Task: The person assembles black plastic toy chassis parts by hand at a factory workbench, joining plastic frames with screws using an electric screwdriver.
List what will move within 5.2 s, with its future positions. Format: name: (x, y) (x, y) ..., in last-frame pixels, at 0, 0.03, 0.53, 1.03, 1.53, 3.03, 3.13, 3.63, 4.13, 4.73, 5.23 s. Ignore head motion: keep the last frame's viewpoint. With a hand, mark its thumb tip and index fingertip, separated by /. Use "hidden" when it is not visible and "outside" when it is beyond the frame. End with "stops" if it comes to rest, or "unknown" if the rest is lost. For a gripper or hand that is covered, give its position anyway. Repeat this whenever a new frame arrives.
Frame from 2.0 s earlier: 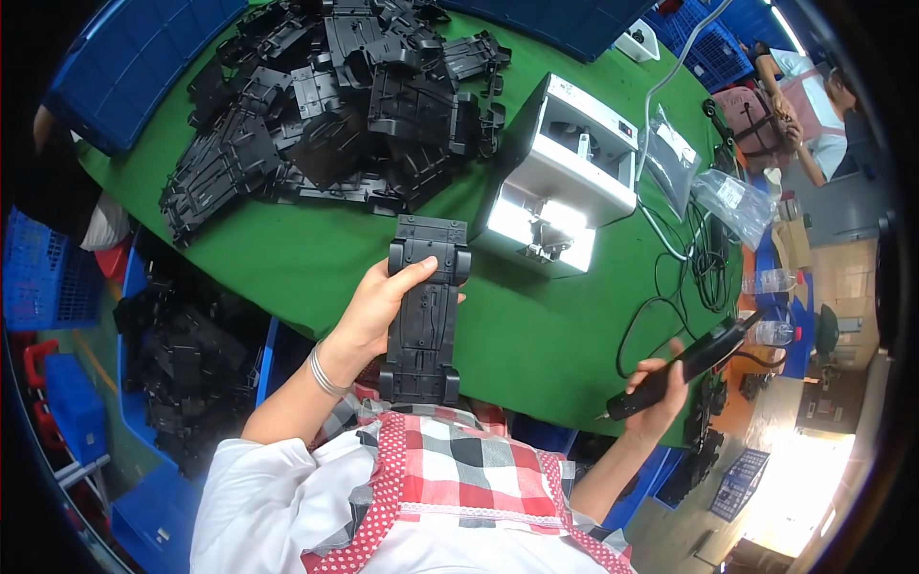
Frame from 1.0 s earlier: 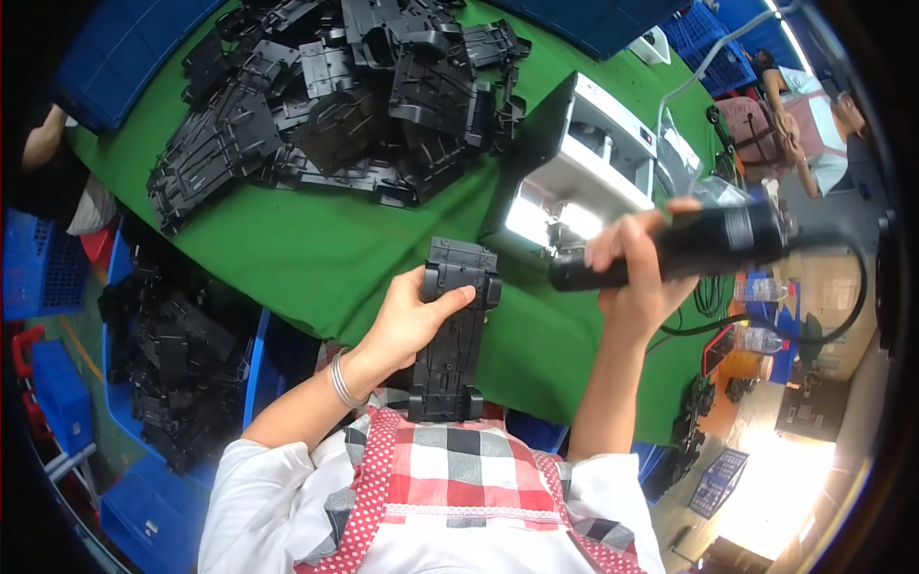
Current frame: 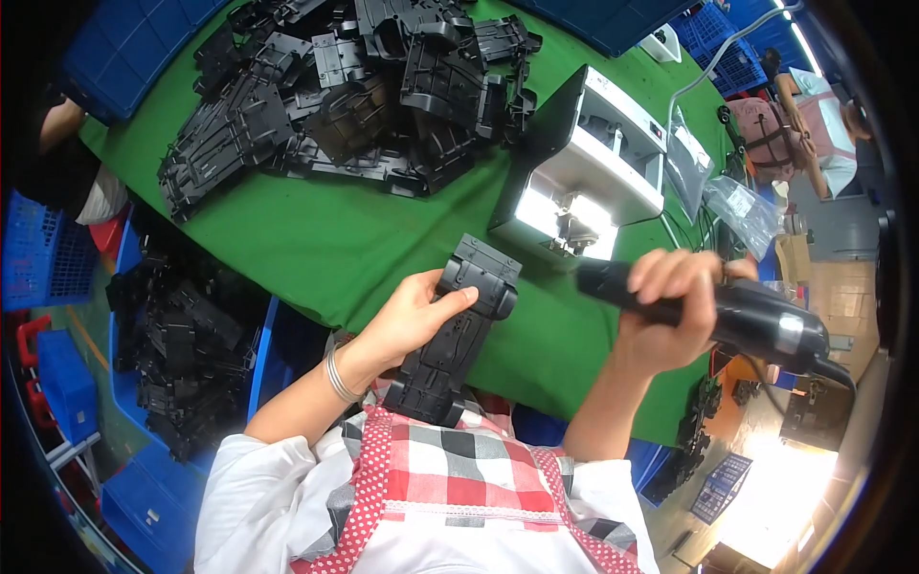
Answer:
black electric screwdriver: (707, 304) (714, 302) (657, 277) (613, 277) (732, 301) (719, 288) (701, 251) (642, 330) (659, 369) (647, 423) (669, 417)
black plastic toy chassis: (454, 330) (456, 332) (457, 327) (456, 334) (457, 348) (415, 237) (414, 236) (414, 233) (418, 258) (592, 432) hidden
left hand: (480, 294)/(485, 292) (479, 292)/(485, 291) (481, 287)/(488, 286) (481, 295)/(486, 295) (441, 410)/(469, 377) (462, 288)/(466, 271) (463, 283)/(468, 266) (469, 277)/(471, 263) (480, 307)/(476, 298) (557, 445)/(574, 423) (577, 401)/(588, 388)
right hand: (675, 278)/(720, 248) (700, 267)/(743, 245) (617, 239)/(671, 206) (526, 248)/(582, 220) (719, 263)/(765, 241) (672, 226)/(722, 225) (659, 207)/(702, 197) (593, 306)/(659, 266) (573, 360)/(649, 315) (617, 448)/(646, 422) (646, 436)/(664, 434)

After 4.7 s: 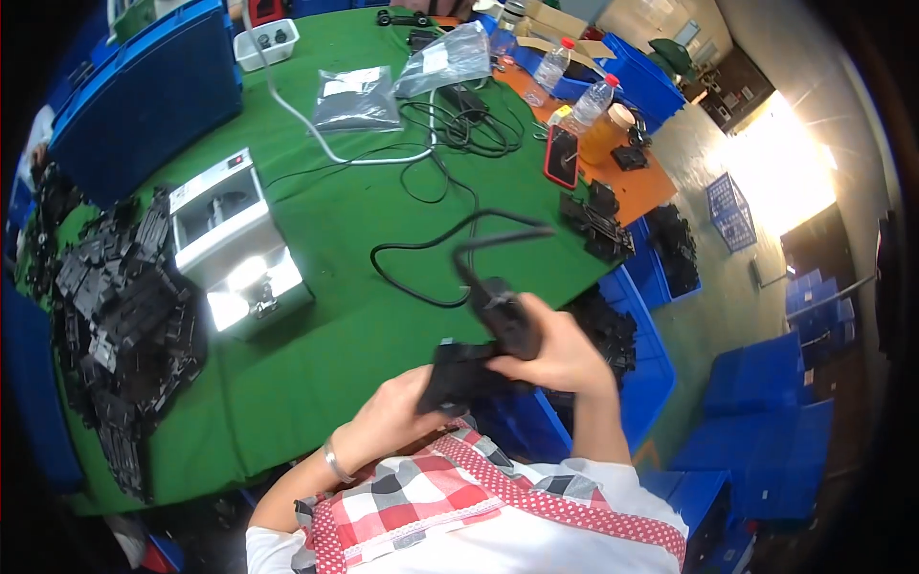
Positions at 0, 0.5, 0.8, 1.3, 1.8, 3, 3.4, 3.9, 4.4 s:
black electric screwdriver: (505, 319) (568, 266) (589, 228) (566, 223) (451, 261) (407, 275) (406, 277) (412, 260) (420, 250)
black plastic toy chassis: (141, 309) (141, 309) (141, 309) (156, 301) (87, 360) (231, 417) (226, 403) (216, 412) (218, 415)
left hand: (456, 414)/(450, 384) (413, 376)/(409, 358) (205, 319)/(201, 314) (169, 308)/(147, 254) (56, 359)/(72, 308) (209, 385)/(216, 366) (220, 386)/(204, 359) (216, 411)/(190, 384) (222, 412)/(197, 387)
right hand: (502, 367)/(506, 317) (565, 303)/(584, 280) (583, 255)/(596, 233) (548, 239)/(558, 217) (431, 252)/(429, 235) (386, 268)/(388, 264) (385, 271)/(389, 266) (395, 258)/(391, 251) (411, 239)/(403, 236)

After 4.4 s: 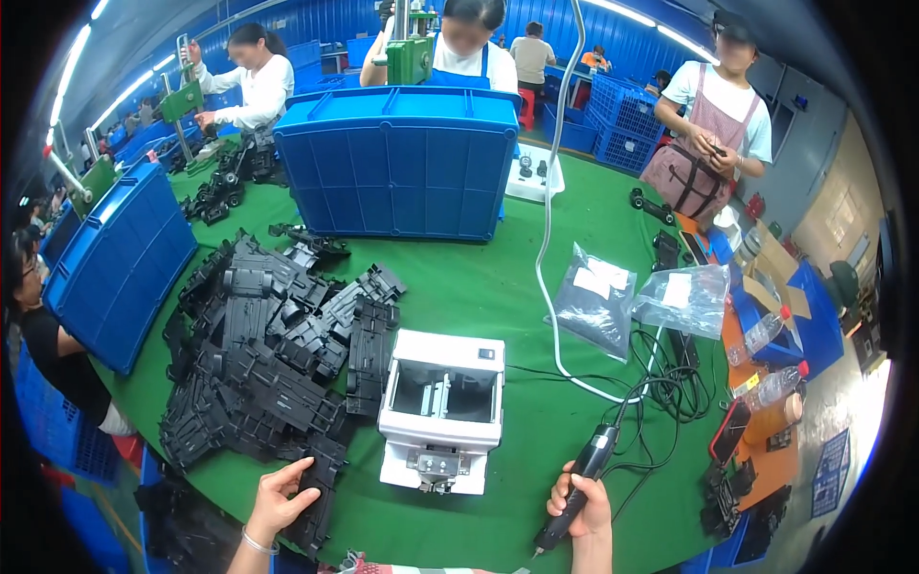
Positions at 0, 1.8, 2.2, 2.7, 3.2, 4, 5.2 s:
black electric screwdriver: (577, 488) (574, 483) (588, 465) (587, 458) (571, 483) (567, 494) (478, 507)
black plastic toy chassis: (313, 492) (305, 566) (305, 566) (305, 566) (305, 566) (322, 510) (359, 548)
right hand: (577, 477)/(571, 468) (569, 467)/(568, 464) (571, 471)/(569, 465) (569, 471)/(567, 463) (569, 466)/(566, 466) (567, 472)/(562, 472) (444, 489)/(471, 458)

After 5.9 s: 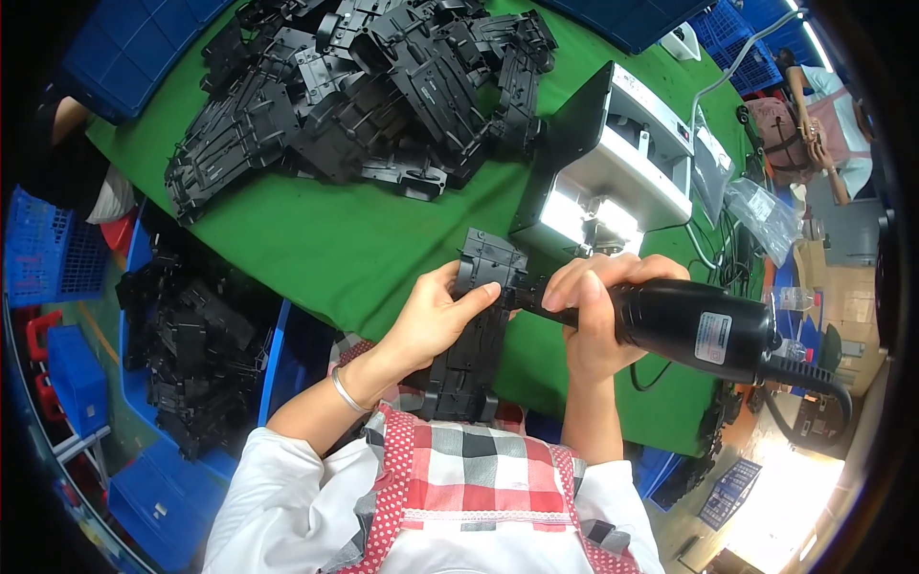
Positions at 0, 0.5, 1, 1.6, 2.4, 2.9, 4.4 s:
black electric screwdriver: (653, 319) (742, 311) (648, 311) (722, 349) (660, 348) (663, 371) (638, 373)
black plastic toy chassis: (474, 327) (482, 340) (472, 342) (458, 372) (440, 252) (444, 269) (546, 380)
left hand: (498, 285)/(499, 276) (501, 299)/(509, 301) (497, 301)/(504, 301) (477, 379)/(494, 379) (478, 302)/(484, 271) (480, 318)/(488, 278) (548, 419)/(569, 380)
right hand: (581, 271)/(642, 265) (720, 251)/(763, 242) (605, 281)/(651, 240) (699, 327)/(753, 281) (605, 316)/(671, 286) (611, 363)/(675, 316) (585, 399)/(619, 353)

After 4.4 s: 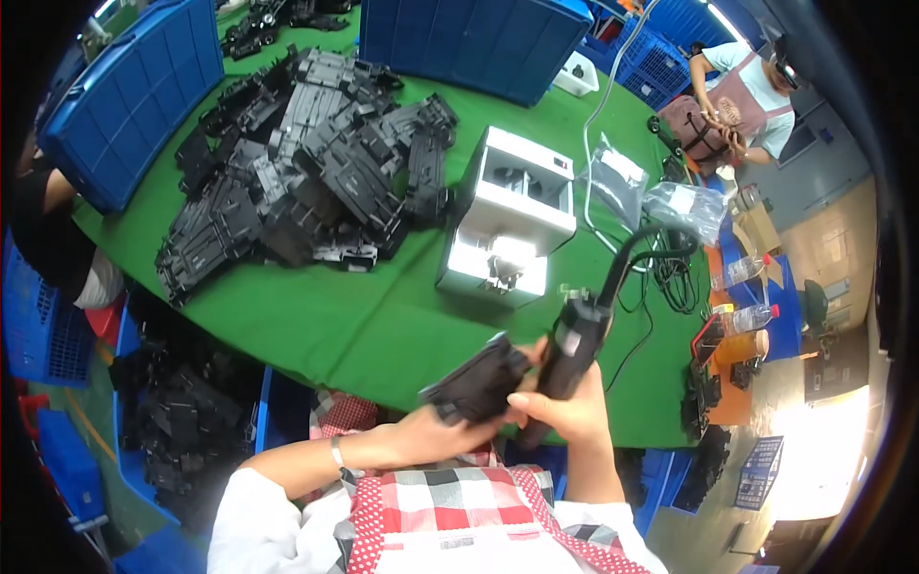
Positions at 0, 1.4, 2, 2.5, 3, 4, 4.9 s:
black electric screwdriver: (564, 366) (606, 402) (618, 327) (632, 326) (613, 272) (561, 306) (548, 298)
black plastic toy chassis: (427, 172) (317, 257) (355, 335) (339, 335) (447, 382) (439, 379) (444, 385)
left hand: (500, 425)/(511, 389) (322, 213)/(369, 206) (362, 288)/(397, 261) (333, 276)/(372, 250) (452, 332)/(455, 322) (455, 330)/(459, 324) (459, 339)/(465, 336)
right hand: (521, 396)/(545, 354) (597, 389)/(601, 385) (630, 310)/(628, 278) (657, 308)/(650, 268) (561, 235)/(601, 213) (513, 294)/(552, 269) (494, 284)/(534, 255)

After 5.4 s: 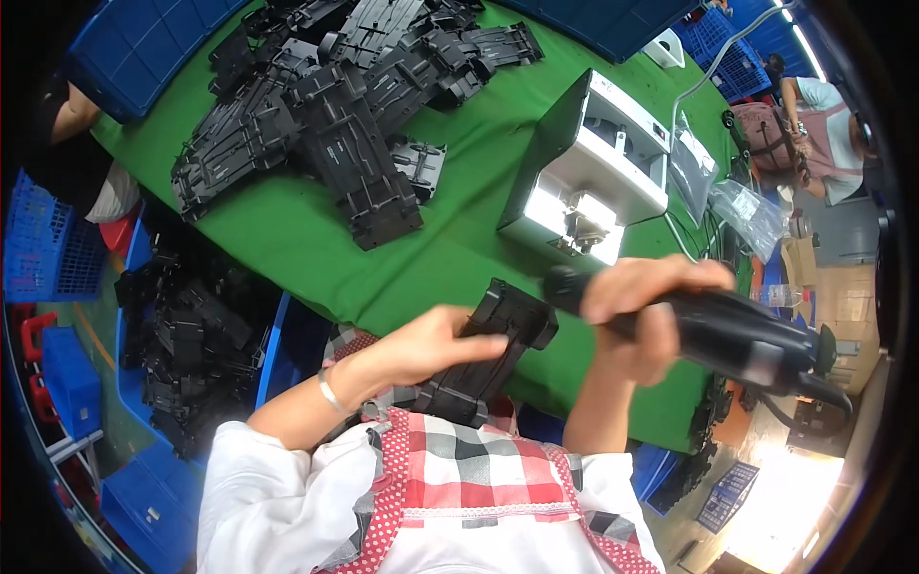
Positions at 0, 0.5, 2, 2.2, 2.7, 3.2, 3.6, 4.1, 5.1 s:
black electric screwdriver: (686, 324) (702, 278) (650, 314) (641, 323) (634, 341) (671, 417) (711, 429) (727, 276) (646, 295)
black plastic toy chassis: (481, 356) (451, 283) (455, 240) (459, 242) (468, 250) (631, 427) hidden hidden hidden
black plastic toy chassis: (353, 156) (353, 156) (353, 156) (353, 156) (353, 156) (353, 156) (355, 162) (448, 330) (465, 343)
left hand: (500, 354)/(507, 343) (469, 348)/(483, 305) (481, 279)/(489, 285) (485, 279)/(493, 290) (499, 305)/(501, 309) (421, 205)/(394, 186) (366, 123)/(300, 70) (476, 269)/(477, 249) (501, 286)/(507, 282)
right hand: (646, 303)/(700, 266) (673, 240)/(710, 219) (616, 286)/(670, 252) (587, 294)/(650, 264) (570, 330)/(620, 288) (642, 419)/(666, 396) (695, 420)/(714, 407) (688, 224)/(736, 214) (569, 270)/(619, 250)

